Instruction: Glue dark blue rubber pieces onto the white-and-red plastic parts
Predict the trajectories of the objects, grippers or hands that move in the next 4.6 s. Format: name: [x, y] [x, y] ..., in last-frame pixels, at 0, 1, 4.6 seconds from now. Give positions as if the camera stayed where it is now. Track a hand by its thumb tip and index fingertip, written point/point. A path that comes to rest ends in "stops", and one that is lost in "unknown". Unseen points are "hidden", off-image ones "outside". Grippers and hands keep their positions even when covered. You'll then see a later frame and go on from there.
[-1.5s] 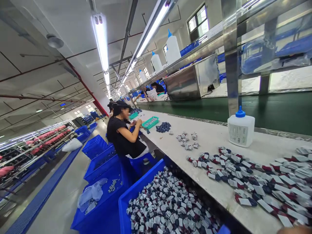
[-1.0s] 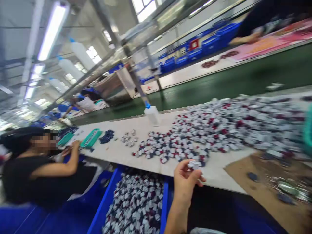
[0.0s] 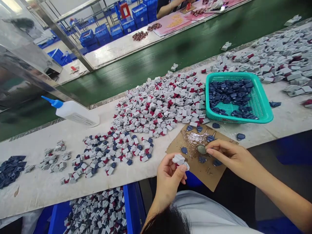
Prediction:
dark blue rubber piece: [208, 141] [203, 148] hidden
left hand: [187, 164]/[182, 157] [188, 167]/[182, 160] [148, 107]/[141, 109]

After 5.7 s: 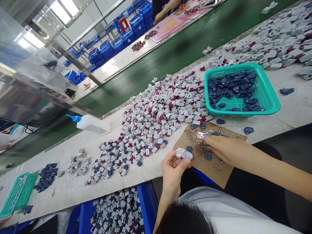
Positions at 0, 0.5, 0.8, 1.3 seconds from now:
white-and-red plastic part: [184, 154] [193, 160] [196, 164] [197, 167]
left hand: [191, 157]/[184, 150] [205, 166]/[194, 156] [207, 169]/[200, 162] [207, 168]/[199, 164]
right hand: [209, 146]/[213, 150] [205, 161]/[204, 160] [205, 165]/[207, 166] [200, 151]/[197, 157]

